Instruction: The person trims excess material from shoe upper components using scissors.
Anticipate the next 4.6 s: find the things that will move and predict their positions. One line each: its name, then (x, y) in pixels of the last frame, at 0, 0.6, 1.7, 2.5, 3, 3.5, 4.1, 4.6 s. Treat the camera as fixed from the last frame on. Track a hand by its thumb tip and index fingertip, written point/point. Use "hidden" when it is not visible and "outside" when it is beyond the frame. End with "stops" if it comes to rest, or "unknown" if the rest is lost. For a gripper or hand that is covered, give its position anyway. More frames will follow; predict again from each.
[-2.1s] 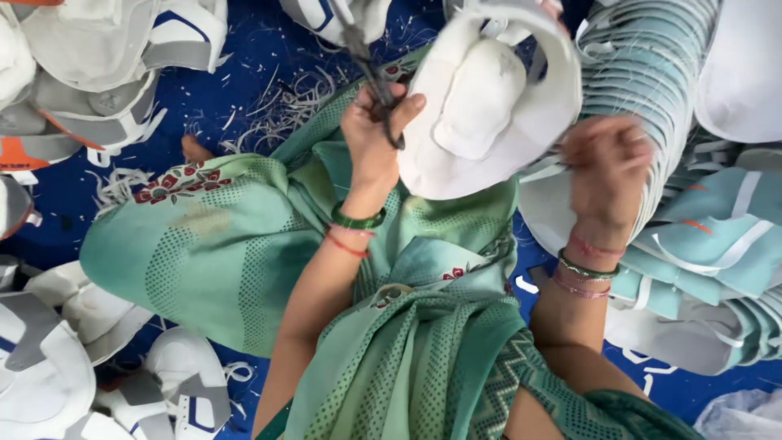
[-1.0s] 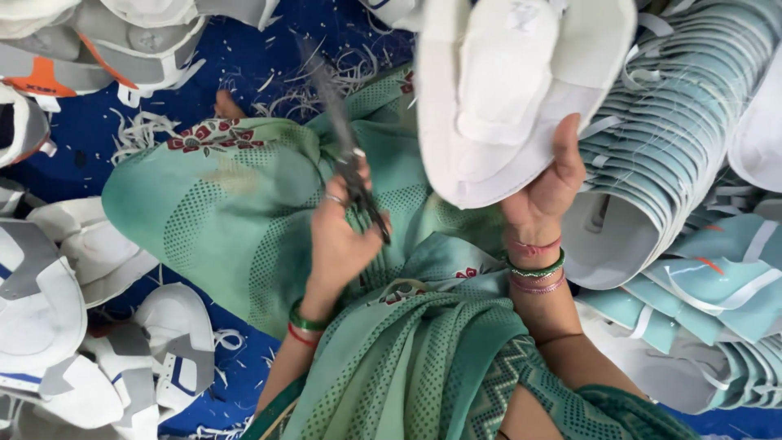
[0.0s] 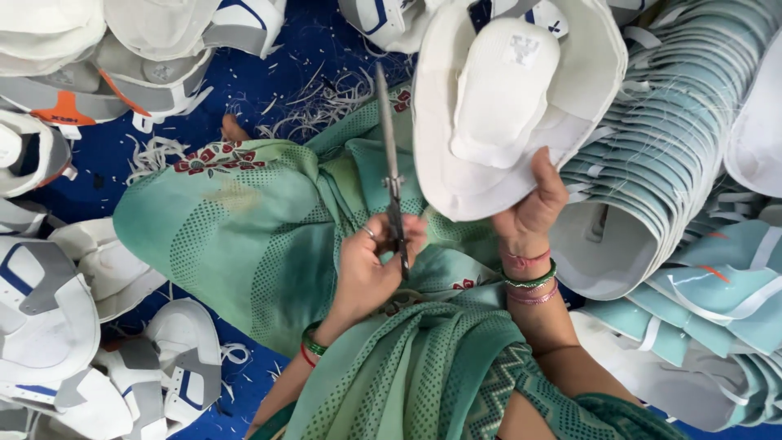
large metal scissors: (393, 183) (347, 174) outside (204, 186) (271, 136) (310, 128) (296, 120) (288, 143)
white and grey shoe upper with orange heel: (511, 100) (524, 109) outside (273, 50) (359, 82) (425, 116) (416, 121) (428, 98)
left hand: (415, 245)/(413, 223) (388, 237)/(378, 216) outside (270, 222)/(245, 195) (290, 200)/(292, 176) (307, 195)/(306, 172) (297, 180)/(298, 156) (280, 193)/(282, 179)
right hand: (548, 153)/(529, 121) (523, 153)/(490, 158) (369, 152)/(345, 139) (360, 59)/(333, 70) (450, 71)/(424, 104) (480, 113)/(466, 112) (415, 207)/(413, 171) (444, 182)/(430, 150)

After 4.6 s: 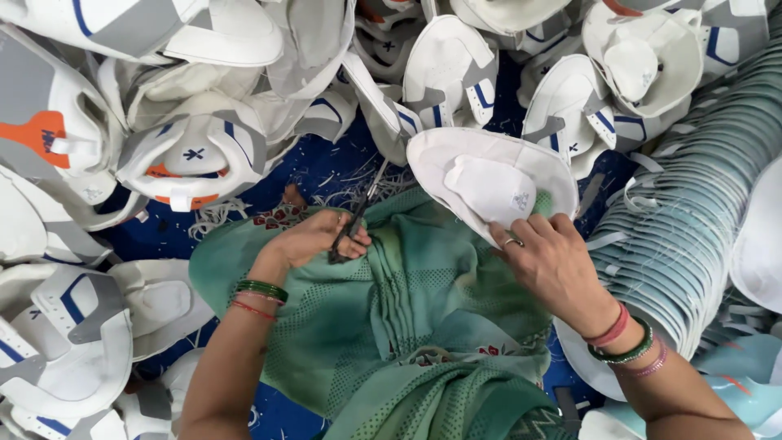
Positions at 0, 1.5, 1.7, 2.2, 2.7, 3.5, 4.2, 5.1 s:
large metal scissors: (362, 208) (364, 84) (344, 84) (327, 103) (226, 175) (413, 119) (490, 157) (487, 187)
white and grey shoe upper with orange heel: (492, 186) (479, 137) (474, 136) (469, 126) (492, 169) (546, 146) (579, 184) (568, 181)
left hand: (350, 248)/(351, 237) (403, 150)/(408, 133) (404, 167)/(414, 124) (416, 192)/(415, 142) (371, 239)/(355, 197) (453, 198)/(443, 182) (494, 206)/(494, 192) (450, 180)/(457, 167)
right hand: (501, 252)/(491, 225) (563, 168)/(547, 146) (551, 173)/(532, 152) (536, 188)/(600, 128) (581, 149)/(580, 130) (613, 171)/(637, 144) (570, 205)/(577, 183) (561, 184)/(555, 187)

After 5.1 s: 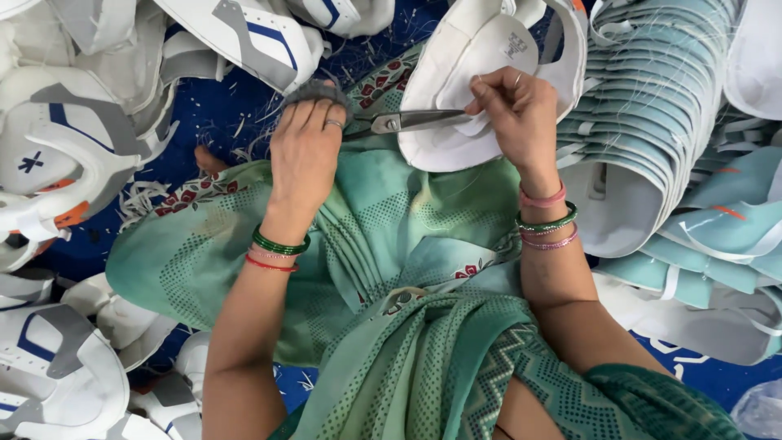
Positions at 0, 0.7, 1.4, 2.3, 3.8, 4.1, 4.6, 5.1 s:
large metal scissors: (385, 122) (350, 114) (368, 116) (391, 78) (387, 158) (345, 158) (399, 153) (314, 142)
white and grey shoe upper with orange heel: (489, 76) (481, 68) (481, 74) (523, 70) (441, 87) (429, 87) (423, 85) (403, 84)
left hand: (334, 129)/(337, 110) (292, 142)/(291, 106) (313, 124)/(315, 104) (435, 130)/(422, 117) (346, 205)/(344, 179) (342, 211)/(325, 182) (353, 186)/(346, 163) (336, 193)/(327, 174)
right hand: (478, 84)/(474, 90) (445, 106)/(445, 100) (461, 91)/(464, 94) (573, 109)/(569, 85) (499, 97)/(505, 90) (460, 109)/(449, 95) (485, 78)/(491, 80) (404, 159)/(381, 106)

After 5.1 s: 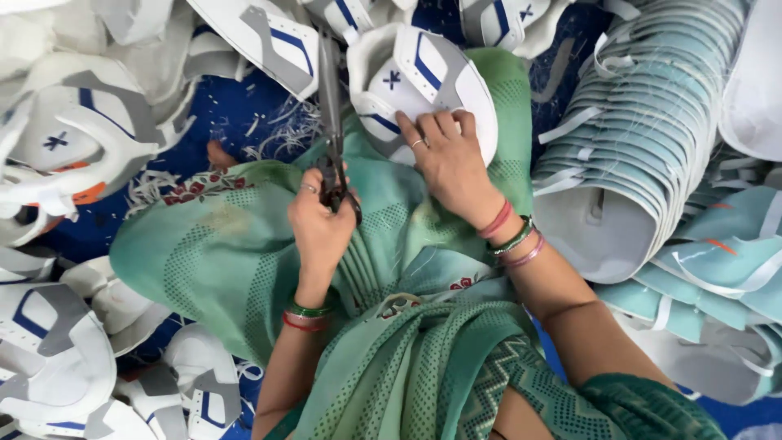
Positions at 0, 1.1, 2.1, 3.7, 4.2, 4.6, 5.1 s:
large metal scissors: (332, 141) (285, 158) (309, 172) (264, 168) (210, 193) (158, 217) (273, 160)
white and grey shoe upper with orange heel: (422, 95) (410, 102) (488, 98) (381, 141) (242, 229) (130, 299) outside
white and grey shoe upper with orange heel: (263, 39) (263, 39) (263, 39) (263, 39) (263, 39) (258, 20) (307, 56)
left hand: (347, 192)/(341, 172) (348, 188)/(318, 175) (263, 217)/(246, 189) (334, 213)/(303, 201) outside (211, 216)/(203, 206) (306, 215)/(302, 200)
right hand: (415, 165)/(400, 113) (503, 100)/(411, 89) (589, 118)/(492, 82) (413, 173)/(408, 147) (345, 102)/(347, 82) (295, 76)/(279, 19) (353, 57)/(349, 22)

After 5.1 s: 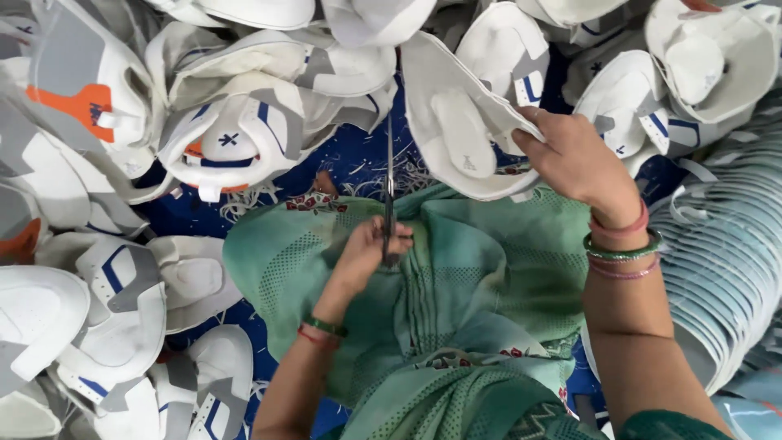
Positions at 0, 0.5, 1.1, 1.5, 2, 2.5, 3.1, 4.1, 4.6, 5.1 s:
large metal scissors: (389, 189) (398, 166) (412, 159) (486, 178) (503, 189) (502, 186) (503, 213) (515, 215) (490, 228) (487, 228)
white and grey shoe upper with orange heel: (467, 122) (506, 142) (635, 128) (586, 165) (597, 155) (614, 188) (616, 182) (603, 183) (627, 182) (617, 183)
left hand: (400, 244)/(398, 230) (410, 223)/(408, 212) (424, 213)/(423, 199) (490, 231)/(488, 212) (503, 246)/(505, 218) (473, 225)/(478, 182) (459, 211)/(468, 193) (469, 214)/(475, 206) (446, 231)/(458, 210) (447, 227)/(454, 211)
right hand: (517, 136)/(518, 110) (558, 167)/(548, 158) (687, 182)/(687, 159) (623, 228)/(602, 198) (561, 195)/(586, 182) (614, 246)/(616, 207) (588, 218)/(597, 215) (610, 211)/(608, 213) (608, 215)/(626, 195) (605, 213)/(613, 195)

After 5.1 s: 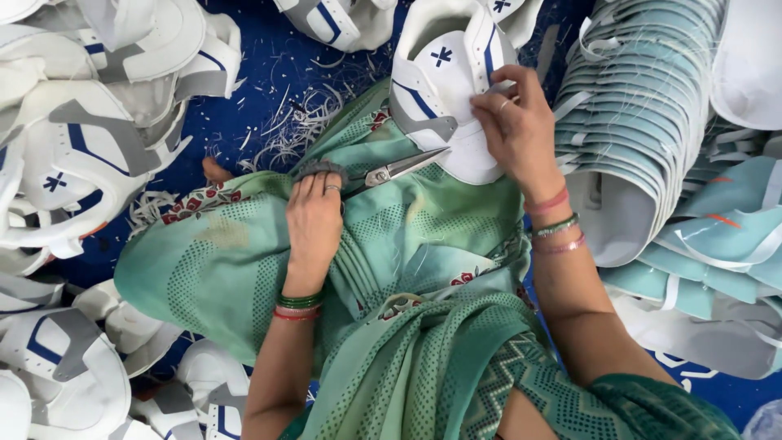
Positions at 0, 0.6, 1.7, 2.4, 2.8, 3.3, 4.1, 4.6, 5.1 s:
large metal scissors: (378, 176) (380, 176) (402, 96) (382, 156) (388, 160) (372, 164) (395, 176) (394, 169) (405, 48)
white and grey shoe upper with orange heel: (452, 86) (458, 86) (489, 91) (483, 88) (485, 88) (485, 86) (485, 87) (483, 86) (492, 85)
left hand: (334, 194)/(335, 173) (338, 197)/(338, 175) (429, 151)/(413, 145) (335, 178)/(332, 160) (341, 185)/(340, 175) (339, 206)/(330, 183) (354, 211)/(353, 192) (352, 205)/(351, 184) (434, 95)/(416, 89)
right hand: (480, 113)/(476, 92) (499, 97)/(500, 81) (468, 123)/(471, 101) (467, 102)/(465, 105) (472, 99)/(471, 102) (469, 126)/(464, 122) (470, 107)/(475, 109) (469, 106)/(473, 106) (453, 241)/(446, 238)

